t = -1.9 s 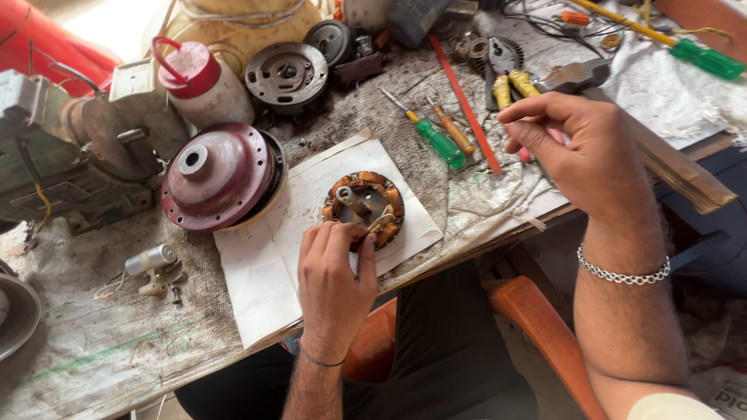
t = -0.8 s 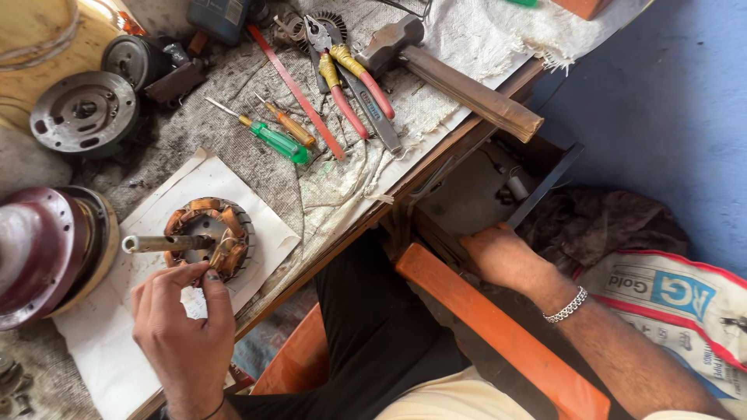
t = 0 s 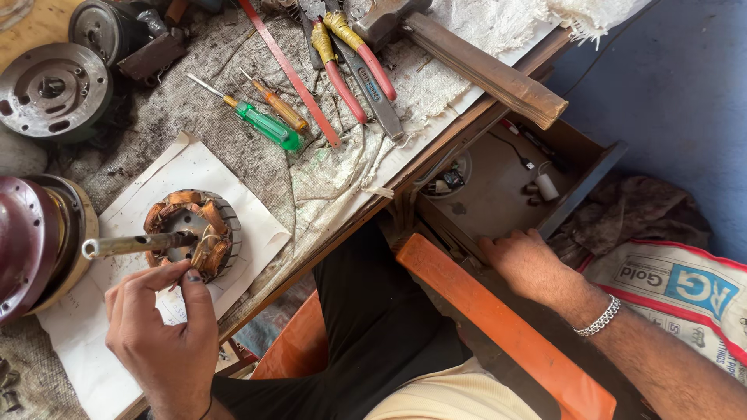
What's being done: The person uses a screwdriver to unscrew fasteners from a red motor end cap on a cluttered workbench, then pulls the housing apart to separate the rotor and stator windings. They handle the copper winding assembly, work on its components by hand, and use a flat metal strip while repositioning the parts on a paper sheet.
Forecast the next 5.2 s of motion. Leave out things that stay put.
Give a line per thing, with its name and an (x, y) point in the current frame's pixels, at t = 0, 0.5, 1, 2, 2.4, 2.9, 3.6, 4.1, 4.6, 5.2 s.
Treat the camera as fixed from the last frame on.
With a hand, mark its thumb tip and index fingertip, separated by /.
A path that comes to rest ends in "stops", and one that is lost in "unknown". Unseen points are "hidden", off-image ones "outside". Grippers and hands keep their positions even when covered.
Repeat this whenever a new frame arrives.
copper-wound stator with shaft: (191, 238) (186, 244) (182, 244) (187, 244) (184, 250) (187, 243) (185, 245) (177, 248) (179, 244) (198, 234)
drawer with blue front: (514, 187) (516, 200) (514, 199) (514, 199) (514, 199) (514, 199) (514, 199) (518, 202) (511, 187) (476, 173)
red pen-like tool: hidden hidden hidden hidden (510, 151) (507, 222) (507, 136) (504, 131) (504, 131) hidden
small circuit board: (453, 178) (453, 178) (464, 186) (501, 194) (501, 194) (501, 194) (501, 194) (501, 194) (501, 194) hidden
left hand: (187, 282)/(182, 278) (180, 298)/(178, 294) (175, 298)/(172, 295) (183, 294)/(178, 291) (178, 309)/(175, 303) (182, 291)/(175, 288) (177, 294)/(175, 291) (168, 296)/(167, 290) (169, 301)/(171, 294) (203, 271)/(194, 259)
right hand: (508, 266)/(490, 248) (501, 303)/(482, 258) (467, 219)/(443, 204) (464, 104)/(474, 84) (524, 174)/(520, 164) (532, 254)/(519, 241) (535, 171)/(535, 153) (563, 256)/(582, 246) (545, 231)/(555, 213) (490, 224)/(502, 216)

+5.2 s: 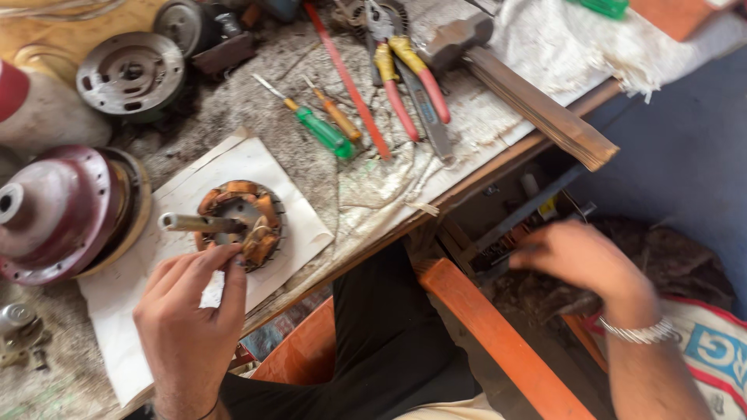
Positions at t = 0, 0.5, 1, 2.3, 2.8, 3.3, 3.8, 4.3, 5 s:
copper-wound stator with shaft: (239, 225) (250, 222) (264, 221) stops
red hacksaw blade: (347, 79) (347, 79) (347, 79) (305, 119) (274, 167) (266, 183) (278, 174) (274, 192) (260, 195)
drawer with blue front: (508, 204) (466, 213) stops
left hand: (237, 261)/(231, 248) (240, 271)/(244, 245) (259, 265)/(259, 255) (280, 237)/(275, 228) (285, 246)/(277, 231) (287, 244)/(278, 236) (289, 243)/(280, 219) (295, 244)/(283, 229) (292, 245)/(281, 230)
right hand: (512, 256)/(524, 250) (467, 101)/(472, 84) (431, 83)/(436, 59) (348, 207)/(347, 118) (324, 235)/(311, 165) (326, 258)/(309, 187) (331, 254)/(320, 185) (332, 268)/(313, 196) (321, 263)/(297, 203)

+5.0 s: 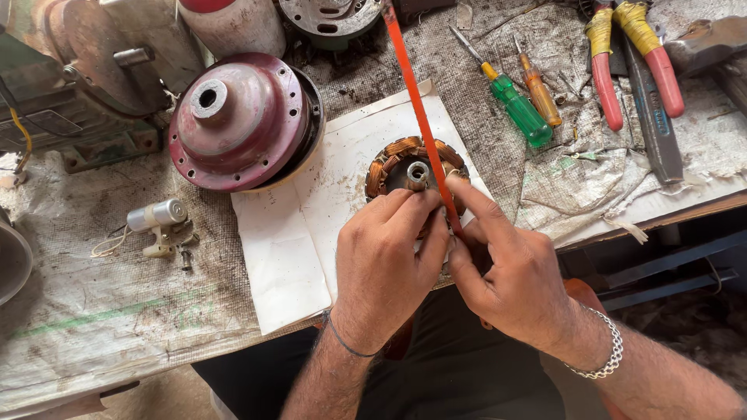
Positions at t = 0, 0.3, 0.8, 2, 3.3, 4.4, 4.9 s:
red hacksaw blade: (433, 157) (433, 161) (429, 166) (432, 173) (442, 184) (443, 195) (449, 207)

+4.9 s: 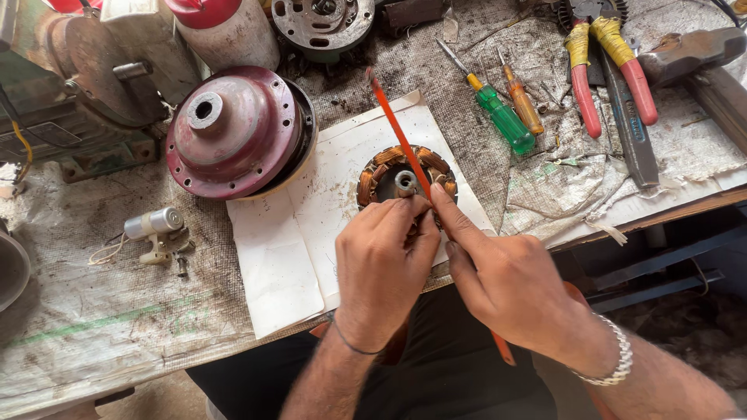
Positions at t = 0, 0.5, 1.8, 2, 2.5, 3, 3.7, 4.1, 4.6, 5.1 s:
red hacksaw blade: (439, 213) (440, 209) (441, 219) (450, 230) (471, 178) (471, 161) (457, 174) (444, 202) (445, 216) (442, 218)
left hand: (430, 216)/(425, 207) (428, 217)/(423, 206) (431, 215)/(424, 207) (429, 216)/(423, 205) (446, 225)/(432, 202) (429, 218)/(421, 209) (428, 239)/(431, 211) (423, 238)/(425, 206) (422, 222)/(425, 209) (425, 221)/(422, 211)
right hand: (451, 251)/(440, 182) (455, 247)/(442, 174) (453, 265)/(449, 191) (460, 264)/(453, 190) (475, 240)/(489, 166) (471, 217)/(490, 151) (463, 227)/(471, 162) (459, 247)/(452, 184) (459, 250)/(448, 175) (450, 241)/(440, 180)

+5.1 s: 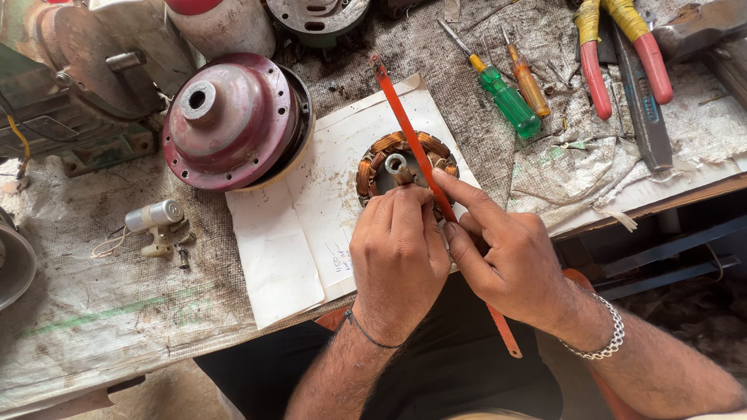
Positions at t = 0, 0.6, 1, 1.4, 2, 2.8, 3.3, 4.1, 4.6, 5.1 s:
copper-wound stator with shaft: (406, 178) (406, 178) (406, 178) (407, 179) (409, 178) (408, 179) (412, 175) (419, 178) stops
red hacksaw blade: (445, 205) (447, 211) (444, 204) (445, 210) (445, 205) (470, 184) (512, 123) (502, 125) stops
left hand: (427, 210)/(425, 199) (424, 208)/(424, 199) (424, 207)/(424, 197) (424, 205)/(424, 195) (427, 204)/(426, 195) (427, 199)/(423, 186) (445, 213)/(430, 194) (408, 228)/(404, 219) (395, 231)/(395, 220) (405, 221)/(409, 195)
right hand: (453, 229)/(443, 167) (456, 228)/(446, 169) (453, 226)/(445, 168) (456, 234)/(443, 173) (452, 223)/(442, 166) (472, 215)/(479, 155) (517, 130)/(525, 81) (428, 203)/(426, 190) (425, 200)/(424, 186) (427, 190)/(438, 178)

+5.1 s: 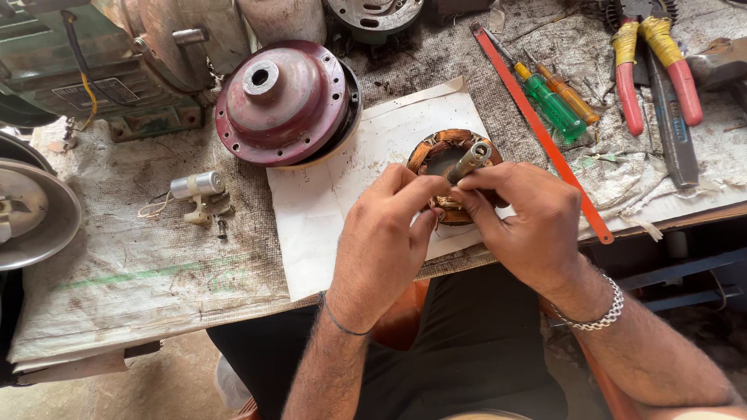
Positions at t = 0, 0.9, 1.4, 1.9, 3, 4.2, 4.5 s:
left hand: (434, 216)/(443, 191) (428, 219)/(426, 201) (427, 222)/(437, 192) (427, 221)/(429, 206) (427, 221)/(435, 190) (457, 211)/(459, 199) (457, 212)/(458, 204)
right hand: (458, 190)/(470, 179) (464, 184)/(474, 173) (465, 183)/(474, 172) (463, 187)/(473, 175) (465, 200)/(468, 189) (476, 212)/(482, 198) (478, 213)/(484, 197)

